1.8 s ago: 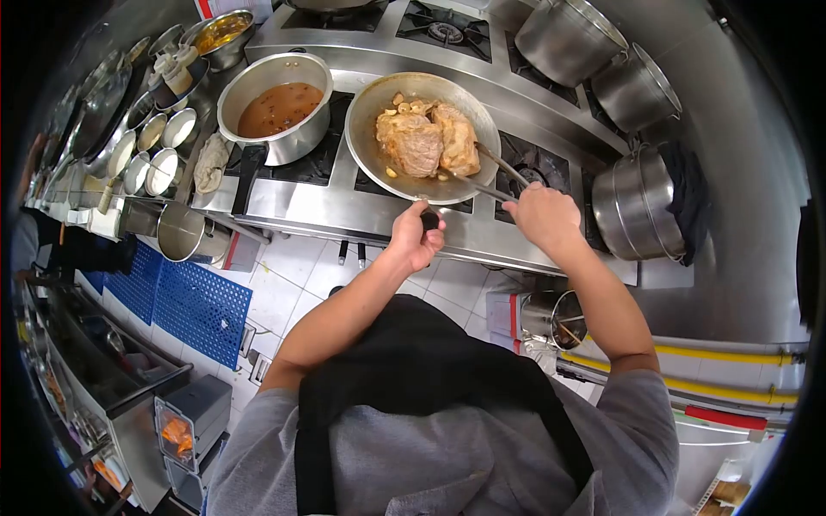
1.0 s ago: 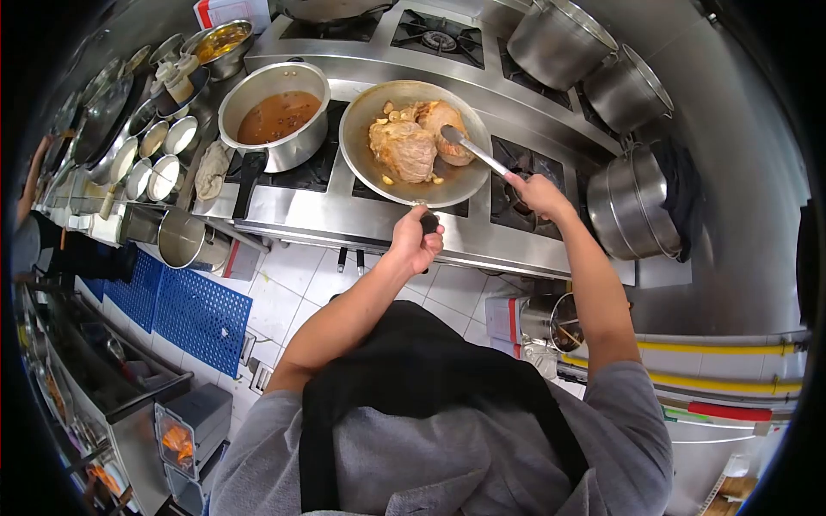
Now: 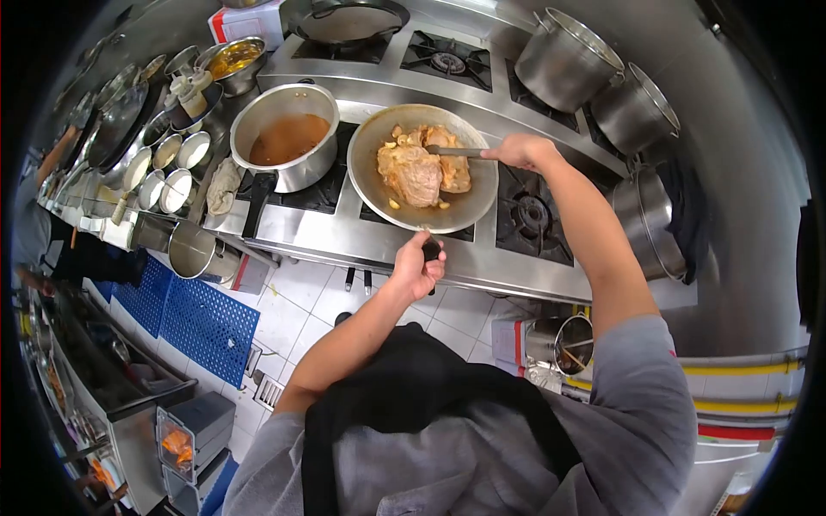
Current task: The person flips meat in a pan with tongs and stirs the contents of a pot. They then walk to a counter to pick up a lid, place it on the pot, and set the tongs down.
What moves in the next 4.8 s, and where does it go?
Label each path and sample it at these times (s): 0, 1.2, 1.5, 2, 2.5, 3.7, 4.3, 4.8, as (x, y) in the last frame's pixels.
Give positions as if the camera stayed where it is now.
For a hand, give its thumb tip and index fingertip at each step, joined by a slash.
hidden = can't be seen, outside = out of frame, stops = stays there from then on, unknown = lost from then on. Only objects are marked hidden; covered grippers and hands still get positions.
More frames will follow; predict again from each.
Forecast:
metal tongs: (470, 152) (476, 173) (465, 155) (488, 152) (493, 151) (503, 186) (500, 185) (454, 137)
metal frying pan with black handle: (422, 168) (424, 168) (422, 166) (430, 164) (442, 165) (432, 165) stops
smaller piece of browned meat: (448, 157) (444, 146) (443, 149) (446, 150) (451, 146) (451, 138) (451, 138) (443, 140)
right hand: (485, 153)/(517, 163) (482, 185)/(511, 193) (483, 162)/(509, 172) (514, 163)/(537, 154) (517, 164)/(535, 159) (520, 203)/(538, 216) (516, 200)/(533, 211) (468, 142)/(488, 143)

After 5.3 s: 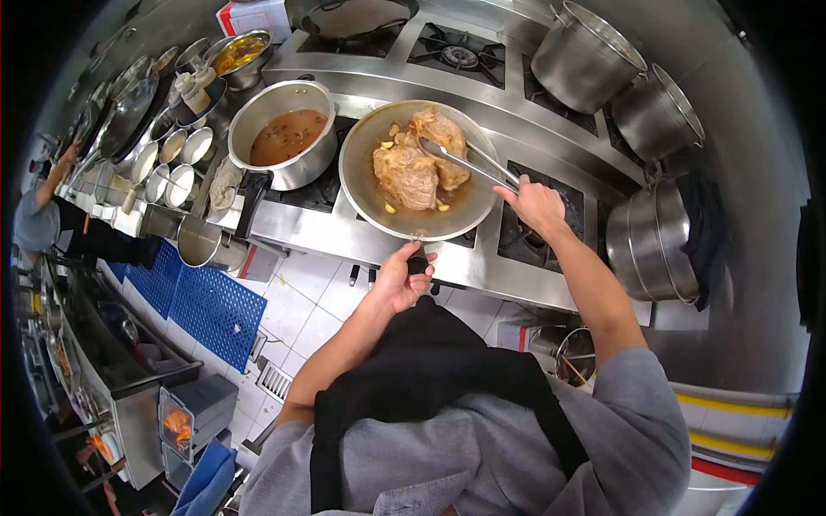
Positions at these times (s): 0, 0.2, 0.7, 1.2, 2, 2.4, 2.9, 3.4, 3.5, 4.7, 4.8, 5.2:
metal tongs: (479, 165) (478, 156) (486, 156) (496, 201) (439, 197) (447, 203) (433, 188) (444, 195) (445, 197) (450, 189) (444, 182) (423, 163)
metal frying pan with black handle: (419, 170) (420, 169) (423, 170) (421, 170) (407, 173) (414, 171) (406, 174) stops
right hand: (498, 185)/(526, 186) (499, 180)/(527, 176) (507, 175)/(538, 173) (514, 230)/(543, 241) (458, 218)/(492, 217) (470, 217)/(502, 230) (451, 202)/(491, 206) (462, 219)/(491, 205) (461, 225)/(491, 209) (458, 214)/(500, 220) (458, 207)/(503, 211) (431, 161)/(486, 157)

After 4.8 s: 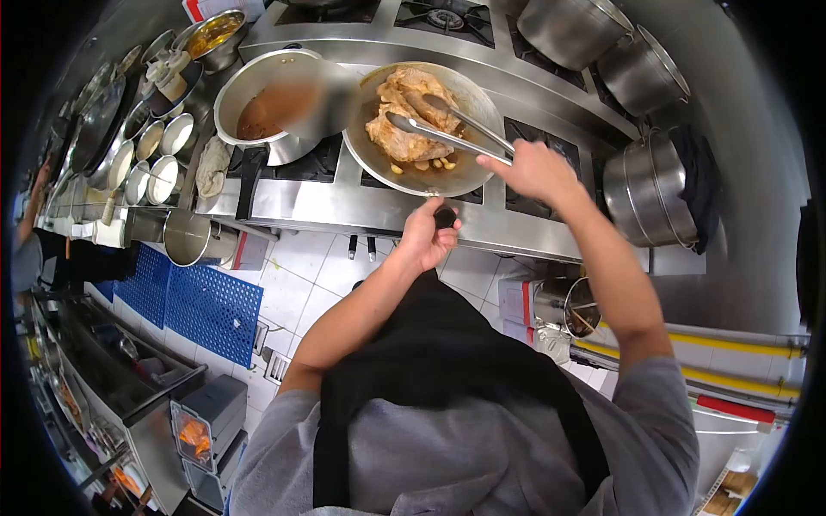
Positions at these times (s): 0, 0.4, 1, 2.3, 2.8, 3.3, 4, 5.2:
metal tongs: (463, 135) (438, 118) (439, 134) (424, 131) (438, 162) (420, 153) (447, 60) (509, 81)
left hand: (440, 194)/(452, 208) (437, 192)/(453, 206) (436, 194)/(447, 209) (435, 196)/(448, 209) (437, 192)/(446, 205) (435, 192)/(445, 206) (428, 193)/(444, 208) (409, 189)/(431, 202)
right hand: (483, 158)/(522, 161) (450, 115)/(500, 110) (460, 136)/(497, 137) (444, 132)/(496, 127) (451, 184)/(488, 216) (426, 170)/(464, 203) (459, 71)/(507, 76) (534, 93)/(586, 99)

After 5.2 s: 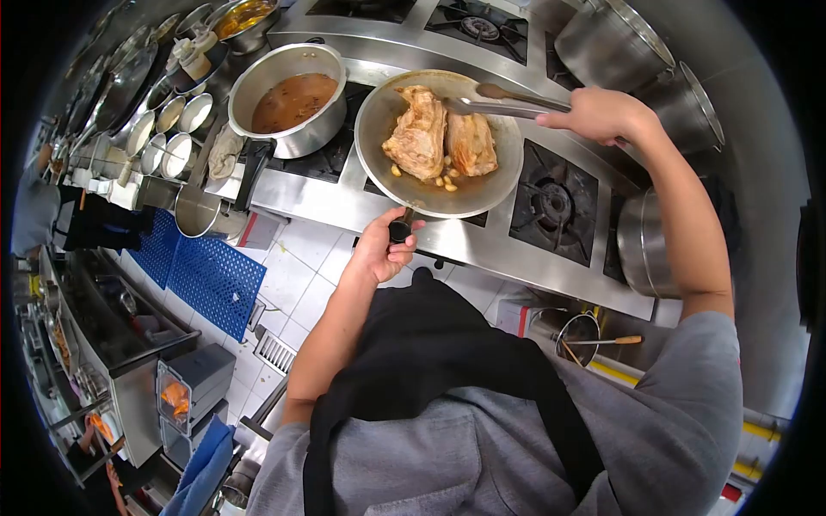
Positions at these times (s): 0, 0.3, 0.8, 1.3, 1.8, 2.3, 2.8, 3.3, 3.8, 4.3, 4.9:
metal tongs: (516, 104) (522, 172) (526, 165) (425, 98) (441, 103) (419, 69) (394, 107) (380, 98) (392, 68) (491, 230) (435, 183)
large piece of browned meat: (417, 134) (417, 134) (417, 134) (417, 134) (417, 134) (431, 144) (426, 140) (428, 144) (429, 139) (415, 140) (411, 141)
left hand: (401, 204)/(422, 221) (405, 207)/(425, 223) (416, 212)/(434, 227) (414, 211)/(430, 227) (456, 113)/(393, 68) (446, 70)/(418, 72) (411, 96)/(394, 90) (394, 95)/(382, 82) (425, 74)/(413, 60) (490, 240)/(515, 231) (390, 185)/(399, 202)
right hand: (542, 121)/(601, 135) (543, 184)/(589, 202) (553, 188)/(588, 173) (446, 63)/(430, 51) (439, 75)/(429, 60) (540, 128)/(542, 133) (498, 221)/(501, 245) (470, 248)/(469, 283) (473, 260)/(466, 288) (505, 251)/(466, 261) (441, 204)/(455, 248)

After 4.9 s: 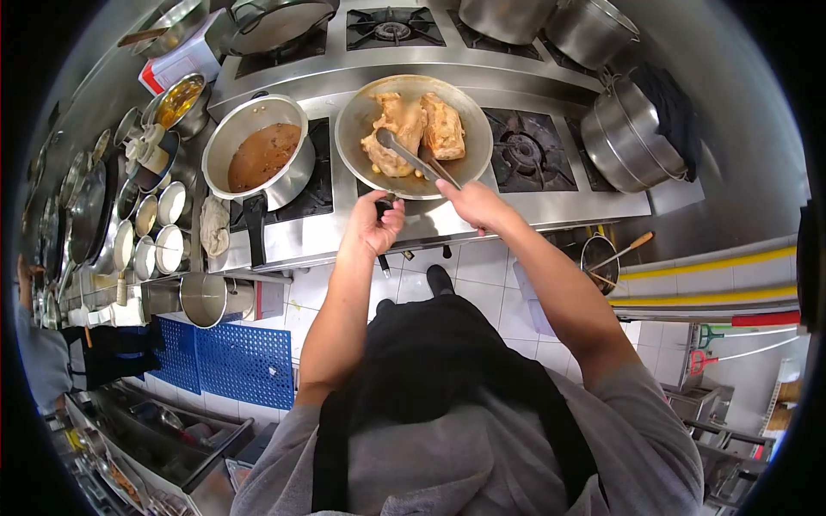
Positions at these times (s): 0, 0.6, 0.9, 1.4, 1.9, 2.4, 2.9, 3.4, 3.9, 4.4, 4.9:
metal tongs: (426, 166) (437, 176) (450, 164) (431, 149) (423, 172) (425, 192) (456, 177) (476, 150) (472, 176) (441, 189) (324, 383)
large piece of browned meat: (394, 138) (376, 143) (388, 144) stops
left hand: (387, 186)/(401, 198) (400, 194)/(411, 204) (400, 194)/(415, 204) (399, 195)/(415, 204) (403, 195)/(416, 203) (399, 193)/(412, 203) (407, 192)/(418, 203) (415, 193)/(431, 204) (377, 274)/(400, 267) (399, 386)/(414, 378) outside
right hand: (440, 181)/(467, 214) (454, 176)/(487, 205) (469, 165)/(488, 203) (449, 160)/(475, 188) (425, 194)/(452, 205) (434, 211)/(465, 221) (473, 201)/(509, 222) (487, 177)/(514, 188) (501, 203)/(514, 197) (478, 216)/(473, 233) (355, 375)/(371, 387)

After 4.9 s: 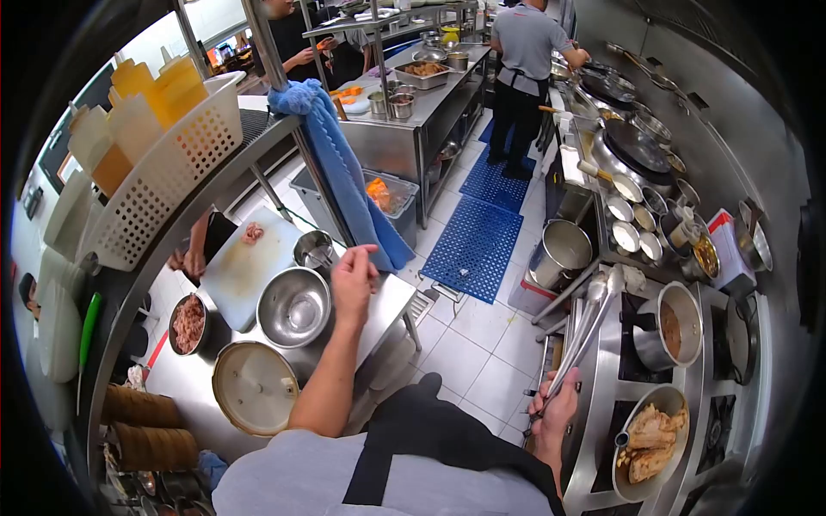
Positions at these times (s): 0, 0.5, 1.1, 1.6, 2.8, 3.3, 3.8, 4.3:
metal tongs: (577, 342) (545, 274) (546, 254) (527, 236) (517, 217) (522, 222) (526, 216) (519, 221)
left hand: (363, 245)/(377, 247) (321, 178)/(308, 168) (325, 167)/(323, 176) (322, 167)/(322, 170) stops
right hand: (579, 366)/(551, 373) (559, 292)/(521, 293) (558, 271)/(522, 276) (540, 238)/(513, 249) (523, 221)/(509, 225) (527, 224)/(514, 226) (529, 220)/(515, 224) (524, 226)/(510, 228)

